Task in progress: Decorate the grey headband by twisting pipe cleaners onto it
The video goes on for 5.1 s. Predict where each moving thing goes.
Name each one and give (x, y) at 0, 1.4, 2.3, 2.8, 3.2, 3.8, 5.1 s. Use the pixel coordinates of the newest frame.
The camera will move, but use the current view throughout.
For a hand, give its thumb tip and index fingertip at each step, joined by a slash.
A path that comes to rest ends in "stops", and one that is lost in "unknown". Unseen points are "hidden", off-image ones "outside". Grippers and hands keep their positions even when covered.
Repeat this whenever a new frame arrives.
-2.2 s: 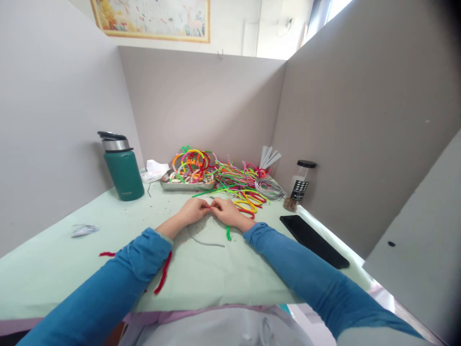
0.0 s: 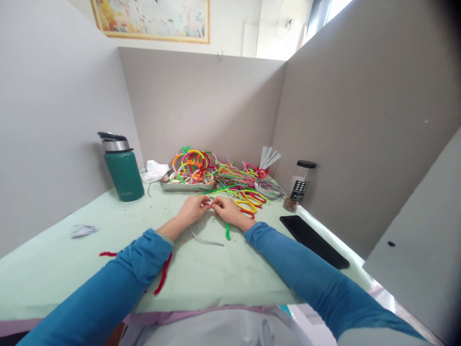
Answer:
left hand: (210, 206)/(211, 204) (210, 208)/(210, 212) stops

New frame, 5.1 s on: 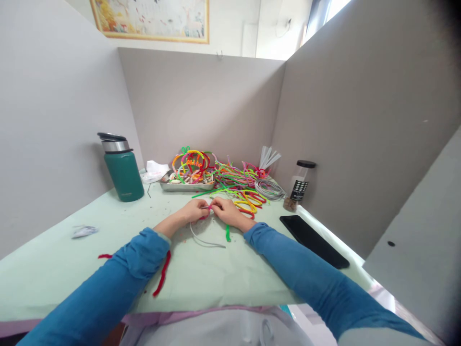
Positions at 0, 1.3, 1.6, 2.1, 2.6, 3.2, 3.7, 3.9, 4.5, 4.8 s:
pink pipe cleaner: (210, 207) (208, 212) (209, 213) (202, 216) (202, 214) (199, 206) stops

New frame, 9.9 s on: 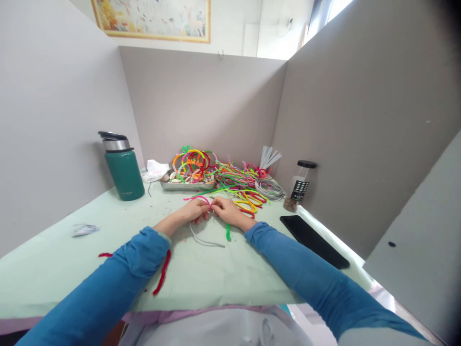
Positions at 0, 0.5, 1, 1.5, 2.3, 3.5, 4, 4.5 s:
grey headband: (191, 227) (192, 227) (190, 228) (190, 229) (190, 229) (191, 225) (194, 220) (195, 215)
pink pipe cleaner: (199, 197) (202, 195) (202, 195) (203, 194) (206, 199) (208, 206) stops
left hand: (213, 208)/(209, 214) (213, 207)/(211, 213) (212, 206)/(209, 213) (210, 203)/(206, 210) (212, 204)/(210, 203) (213, 204)/(210, 208) (212, 206)/(214, 202) (212, 203)/(211, 203)

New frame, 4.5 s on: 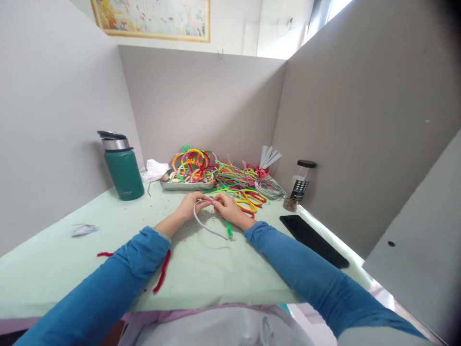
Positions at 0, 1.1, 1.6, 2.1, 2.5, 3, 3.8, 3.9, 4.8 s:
left hand: (212, 202)/(210, 203) (212, 205)/(208, 213) (214, 204)/(210, 213) (210, 204)/(207, 209) (212, 205)/(208, 213) (211, 205)/(207, 211) (211, 205)/(206, 212) stops

